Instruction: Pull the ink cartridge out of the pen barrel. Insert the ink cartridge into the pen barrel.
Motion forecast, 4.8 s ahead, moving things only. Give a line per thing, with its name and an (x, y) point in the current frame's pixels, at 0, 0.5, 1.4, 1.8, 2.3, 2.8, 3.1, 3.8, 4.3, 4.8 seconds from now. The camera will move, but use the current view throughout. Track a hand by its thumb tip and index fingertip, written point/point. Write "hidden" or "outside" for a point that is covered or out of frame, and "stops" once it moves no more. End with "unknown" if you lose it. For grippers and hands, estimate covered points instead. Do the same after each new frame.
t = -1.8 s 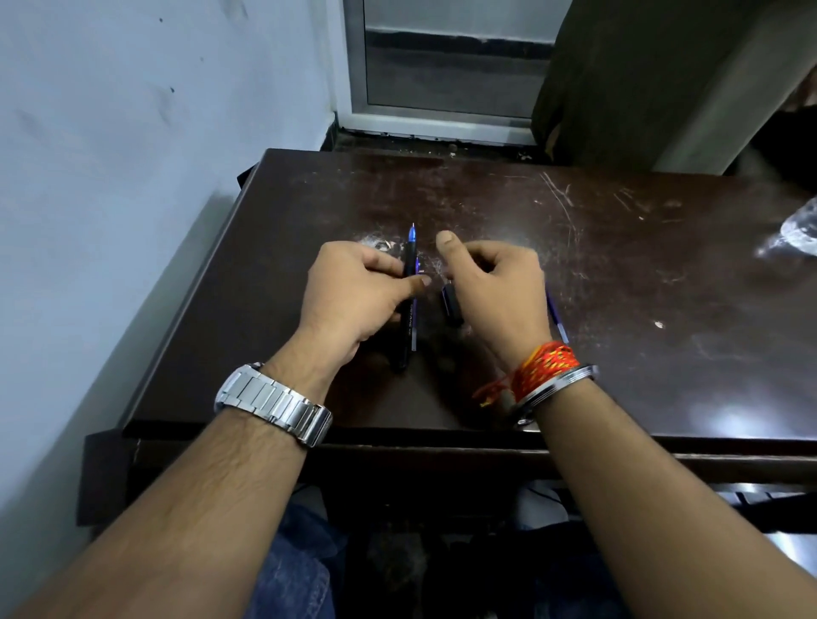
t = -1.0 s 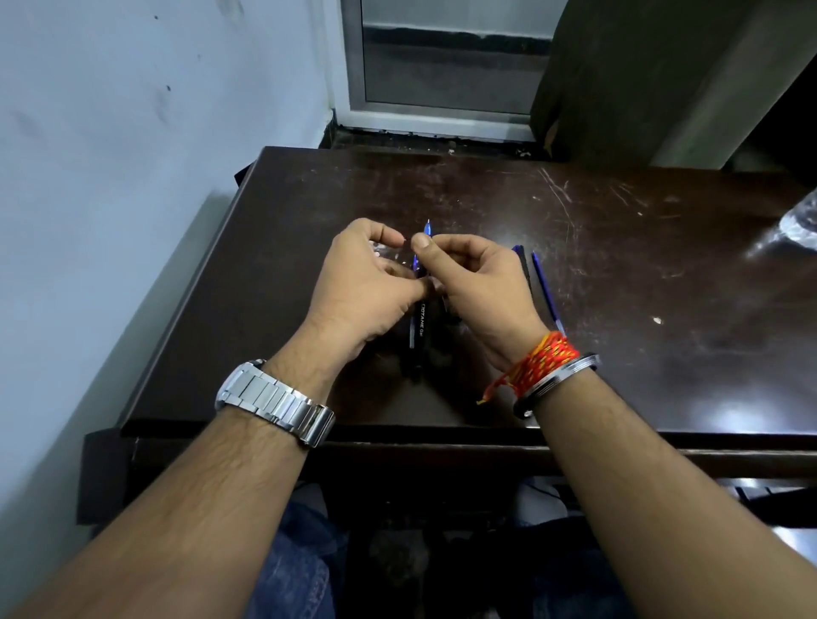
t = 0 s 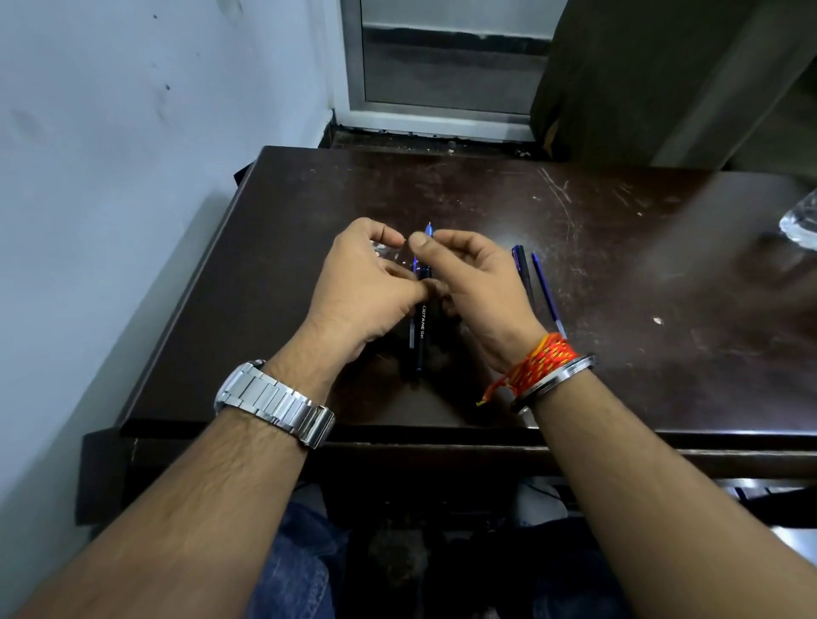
black pen barrel: (421, 324) (422, 324) (419, 324) (418, 332) (397, 318) (398, 323) (401, 323) (415, 334) hidden hidden
blue-tipped pen grip section: (428, 243) (428, 243) (428, 243) (458, 221) (458, 252) (461, 307) (510, 292) stops
blue ink cartridge: hidden hidden hidden (438, 266) (396, 257) (395, 262) (400, 261) (436, 264) (421, 281) (395, 303)
left hand: (435, 291)/(401, 246) (428, 292)/(402, 249) (443, 292)/(404, 249) (441, 306)/(414, 260) (418, 288)/(394, 265) (416, 292)/(391, 266) (420, 293)/(391, 264) (440, 315)/(418, 272) (430, 275)/(430, 288) (415, 295)/(391, 302)
right hand: (421, 241)/(428, 238) (421, 252)/(430, 237) (428, 242)/(437, 235) (451, 230)/(461, 228) (457, 259)/(458, 269) (462, 281)/(477, 305) (467, 272)/(478, 303) (442, 239)/(443, 259) (434, 241)/(433, 261) (487, 240)/(485, 262)

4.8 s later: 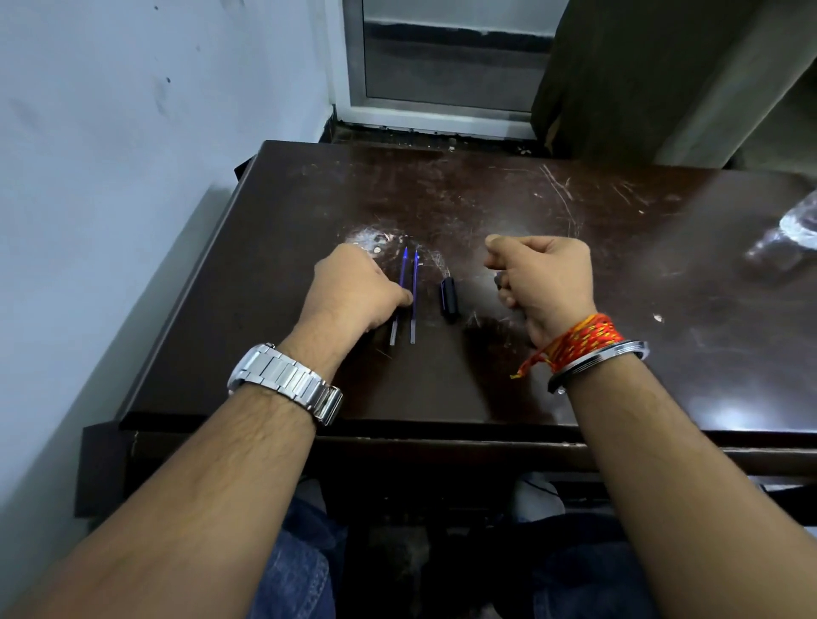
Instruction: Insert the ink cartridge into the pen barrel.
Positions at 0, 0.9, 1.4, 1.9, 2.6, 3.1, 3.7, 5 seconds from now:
black pen barrel: hidden hidden hidden (398, 287) (446, 313) (438, 305) (437, 308) (446, 329)
blue-tipped pen grip section: (511, 288) (511, 288) (511, 288) (511, 288) hidden hidden (515, 276) (482, 220)
blue ink cartridge: (398, 296) (383, 295) (381, 323) (381, 323) (381, 323) (381, 323) (381, 323) hidden
blue ink cartridge: hidden hidden (550, 292) (546, 273) (499, 188) (443, 235) (442, 237) (466, 259)
blue ink cartridge: (414, 296) (388, 295) (387, 323) (387, 323) (387, 323) (387, 323) (387, 323) hidden
left hand: (416, 290)/(392, 297) (393, 290)/(367, 289) (375, 263)/(367, 280) (413, 267)/(411, 227) (462, 310)/(454, 271) (463, 295)/(438, 258) (463, 296)/(437, 260) (473, 323)/(454, 282)
right hand: (489, 237)/(487, 258) (524, 246)/(516, 261) (552, 260)/(551, 276) (560, 280)/(563, 288) (496, 199)/(486, 199) (498, 209)/(501, 234) (514, 272)/(530, 269) (486, 213)/(480, 228)

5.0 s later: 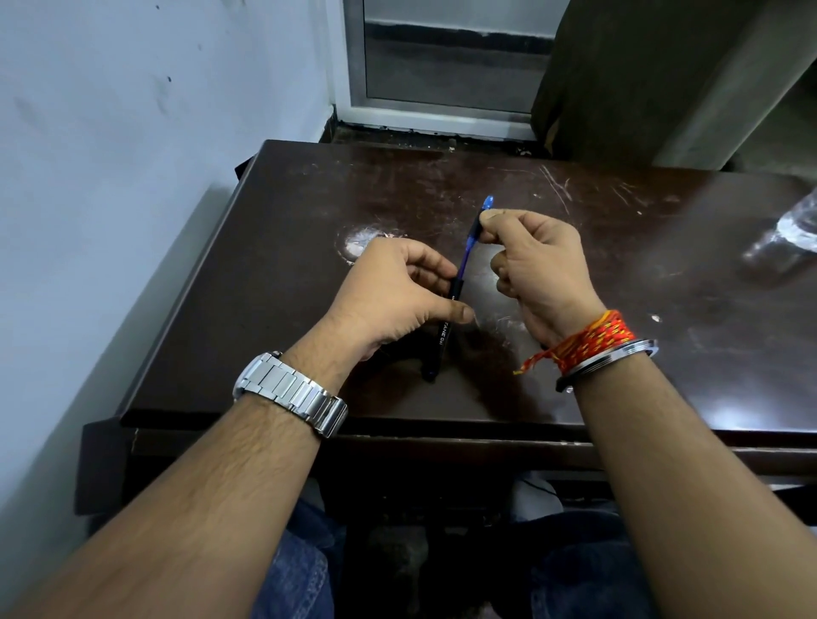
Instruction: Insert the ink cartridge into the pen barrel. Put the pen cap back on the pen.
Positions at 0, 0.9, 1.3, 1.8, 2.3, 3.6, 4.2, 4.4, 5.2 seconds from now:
black pen barrel: (446, 328) (439, 316) (437, 312) (435, 313) (438, 315) (435, 316) (438, 319) (423, 314) (436, 326)
blue-tipped pen grip section: (481, 219) (455, 240) (453, 237) (448, 234) (450, 234) (445, 238) (444, 241) (429, 242) (444, 254)
black pen cap with blue clip: (450, 301) (450, 301) (450, 301) (450, 301) (450, 301) (450, 301) (450, 301) (450, 301) (476, 226)
left hand: (473, 322)/(454, 281) (457, 305)/(442, 262) (464, 295)/(440, 257) (467, 287)/(437, 245) (453, 274)/(434, 242) (457, 277)/(440, 251) (459, 281)/(429, 247) (450, 277)/(420, 255) (440, 286)/(454, 275)
right hand: (486, 213)/(480, 228) (464, 238)/(451, 252) (451, 233)/(467, 239) (446, 241)/(441, 250) (444, 244)/(442, 252) (439, 246)/(437, 260) (438, 249)/(439, 260) (449, 225)/(453, 264) (478, 225)/(473, 227)

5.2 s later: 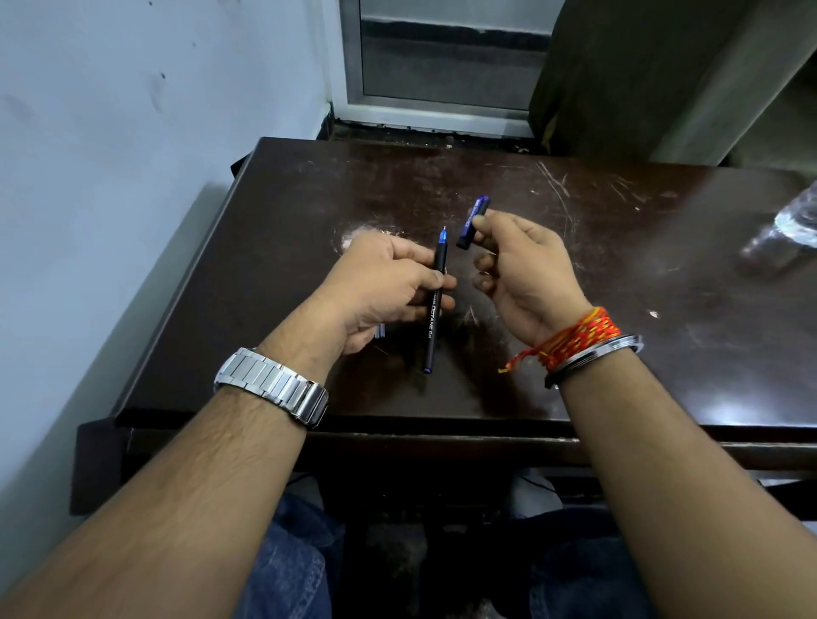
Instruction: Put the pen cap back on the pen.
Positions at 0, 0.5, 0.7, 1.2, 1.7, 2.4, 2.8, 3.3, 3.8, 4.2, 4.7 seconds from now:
black pen barrel: (433, 323) (434, 332) (433, 333) (429, 324) (429, 330) (424, 299) (420, 292) (421, 292) (411, 291) (418, 291) (519, 280)
black pen cap with blue clip: (472, 222) (473, 217) (466, 220) (442, 243) (441, 244) (425, 217) (409, 213) (411, 213) (392, 233) (394, 227) (513, 219)
left hand: (436, 283)/(451, 271) (445, 294)/(459, 279) (449, 299)/(462, 282) (438, 282)/(450, 263) (438, 284)/(441, 252) (428, 253)/(430, 237) (415, 213)/(423, 222) (420, 224)/(429, 237) (390, 195)/(387, 180) (405, 213)/(409, 201) (415, 221)/(367, 191)
right hand: (475, 222)/(470, 223) (471, 221)/(468, 219) (464, 224)/(458, 220) (445, 248)/(425, 214) (442, 251)/(422, 218) (414, 320)/(415, 299) (408, 308)/(417, 322) (409, 302)/(428, 329) (399, 305)/(414, 332) (408, 303)/(428, 338) (499, 262)/(518, 269)

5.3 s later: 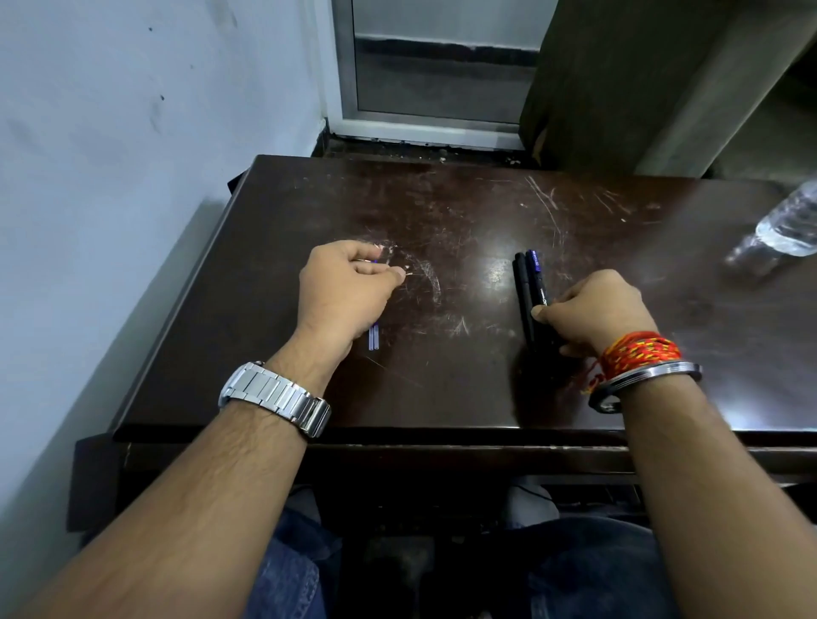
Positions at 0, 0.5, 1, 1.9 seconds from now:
black pen barrel: (543, 313) (540, 301) (507, 302) (507, 302)
black pen cap with blue clip: (535, 271) (538, 270) (502, 271) (503, 273)
capped black pen: (525, 304) (518, 303) (493, 302) (491, 303)
left hand: (403, 269)/(385, 255) (381, 280)/(374, 284) (395, 302)/(377, 304) (400, 297)/(379, 306)
right hand: (534, 310)/(554, 316) (514, 294)/(541, 310) (488, 300)/(515, 300) (476, 299)/(514, 306)

